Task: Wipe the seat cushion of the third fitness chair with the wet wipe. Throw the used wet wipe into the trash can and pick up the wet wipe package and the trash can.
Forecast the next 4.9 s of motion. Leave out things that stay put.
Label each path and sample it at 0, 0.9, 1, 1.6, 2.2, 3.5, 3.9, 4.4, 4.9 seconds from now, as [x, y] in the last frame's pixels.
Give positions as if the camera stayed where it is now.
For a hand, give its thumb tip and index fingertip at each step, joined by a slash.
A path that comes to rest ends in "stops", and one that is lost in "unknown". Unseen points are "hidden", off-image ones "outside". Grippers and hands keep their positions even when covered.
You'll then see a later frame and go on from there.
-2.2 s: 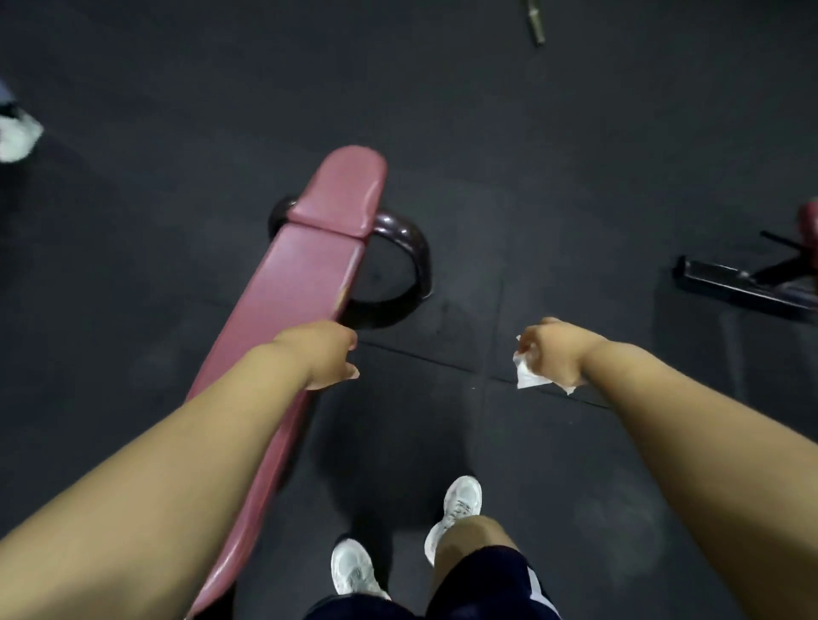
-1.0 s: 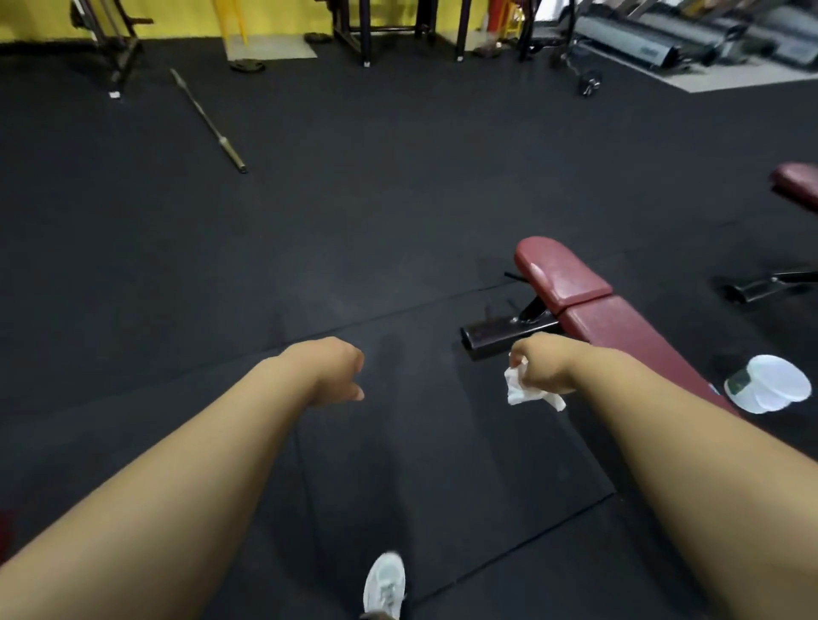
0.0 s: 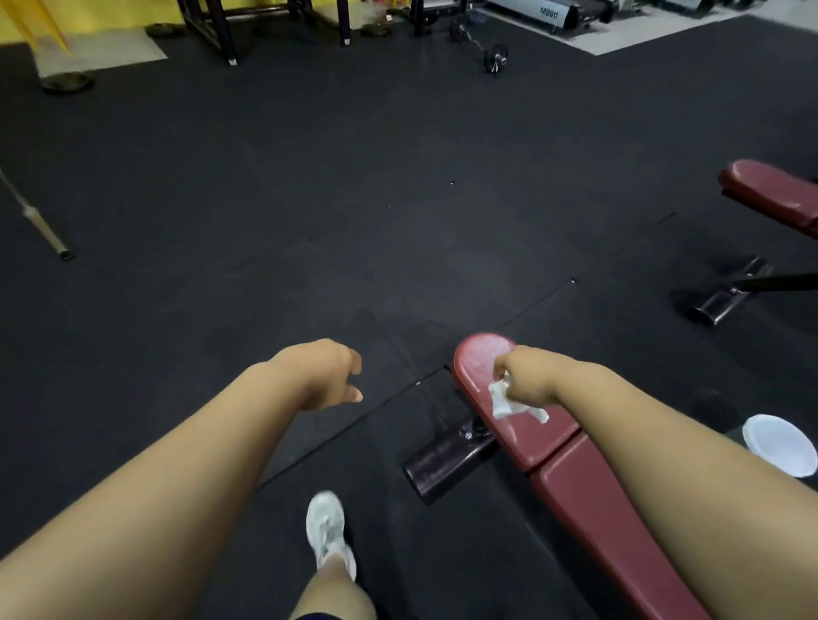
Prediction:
crumpled white wet wipe: [510, 403] [513, 212] [532, 199] [638, 186] [733, 258] outside hidden hidden hidden
left hand: [361, 392]/[357, 367] [439, 173]/[438, 174] [465, 155]/[466, 156] [598, 138]/[599, 142] [728, 195]/[732, 201] outside [815, 376]/[812, 382] [793, 431]/[791, 439] [725, 470]/[728, 480]
right hand: [512, 392]/[495, 381] [521, 204]/[511, 209] [541, 189]/[532, 197] [649, 177]/[648, 191] [751, 255]/[746, 265] outside [815, 423]/[811, 432] [773, 463]/[769, 472] [722, 505]/[729, 530]

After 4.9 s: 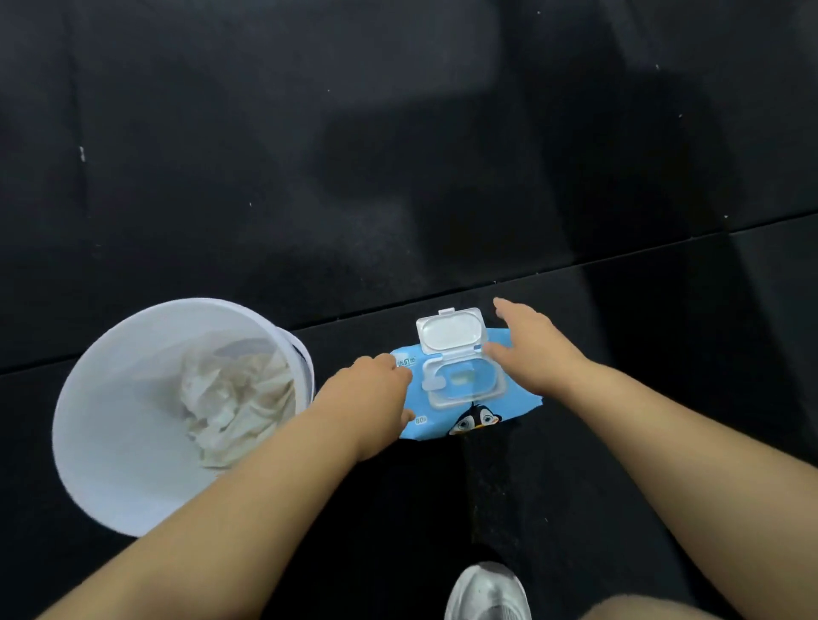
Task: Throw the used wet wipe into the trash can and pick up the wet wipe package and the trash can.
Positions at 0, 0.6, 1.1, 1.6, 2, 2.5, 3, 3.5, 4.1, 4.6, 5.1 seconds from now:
blue wet wipe package: [464, 385] [464, 385] [447, 389] [447, 427] [449, 427] [437, 447] [374, 388] [645, 618] hidden hidden hidden
white plastic trash bucket: [183, 412] [183, 412] [183, 412] [183, 412] [169, 407] [170, 423] [109, 476] hidden hidden hidden hidden
left hand: [415, 407]/[404, 380] [418, 393]/[412, 369] [410, 394]/[411, 373] [316, 383]/[312, 361] [325, 361]/[321, 348] [331, 356]/[294, 326] [115, 393]/[77, 420] unknown
right hand: [483, 343]/[496, 297] [462, 383]/[464, 359] [448, 401]/[452, 328] [422, 438]/[471, 389] [420, 449]/[466, 390] [412, 464]/[451, 406] [359, 410]/[404, 339] [523, 592]/[639, 374] unknown

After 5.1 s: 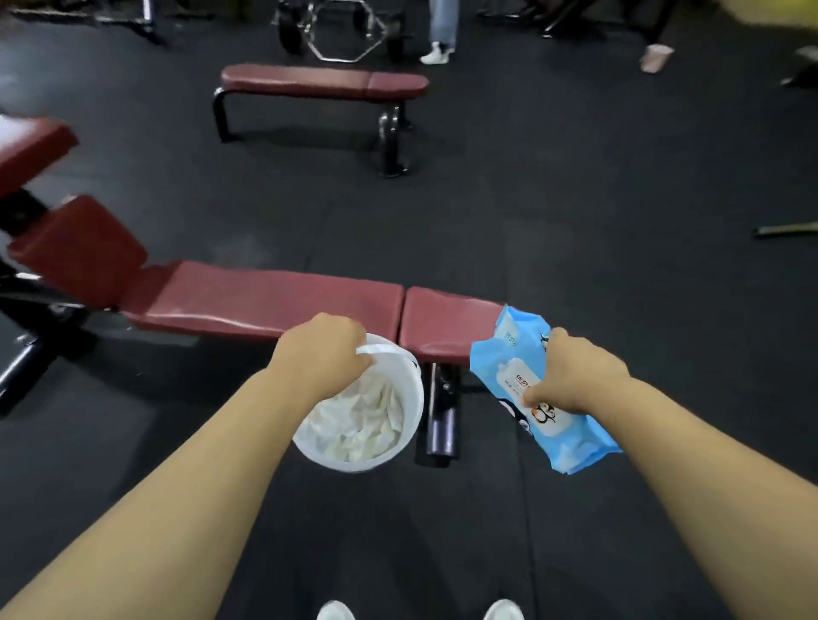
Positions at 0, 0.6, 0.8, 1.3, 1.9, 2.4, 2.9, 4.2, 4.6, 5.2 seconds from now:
blue wet wipe package: [534, 390] outside outside outside outside outside outside outside outside outside
white plastic trash bucket: [358, 404] outside outside outside outside outside outside outside outside outside
left hand: [369, 353]/[358, 356] [772, 276]/[748, 276] outside outside outside outside outside outside outside outside
right hand: [526, 398]/[554, 360] outside outside outside outside outside outside outside outside outside

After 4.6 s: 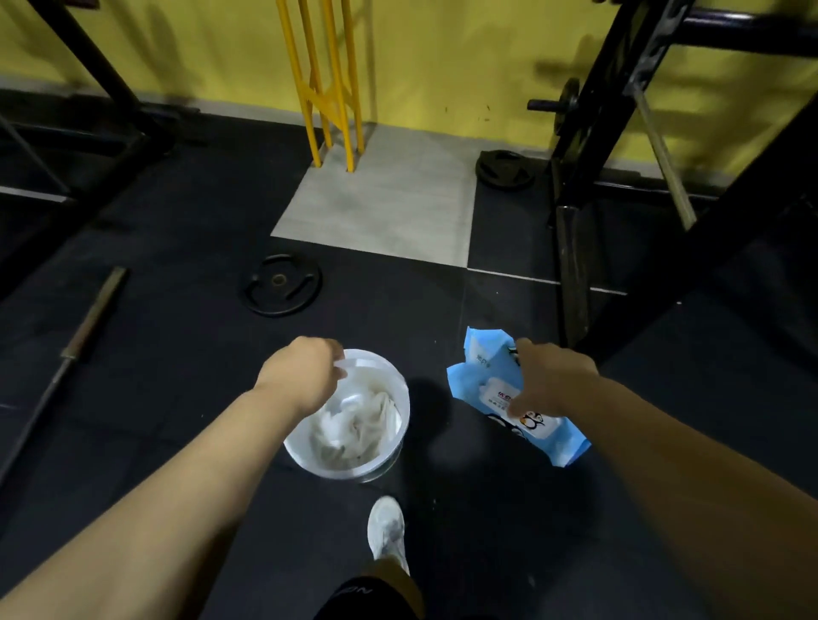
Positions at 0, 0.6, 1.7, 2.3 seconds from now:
blue wet wipe package: [514, 399] [471, 190] [436, 136] [427, 197]
white plastic trash bucket: [349, 415] [361, 181] [382, 123] [390, 171]
left hand: [340, 359]/[338, 355] [342, 159]/[346, 163] [375, 121]/[379, 123] [387, 171]/[390, 168]
right hand: [505, 406]/[518, 356] [470, 196]/[475, 174] [432, 135]/[440, 131] [427, 199]/[427, 193]

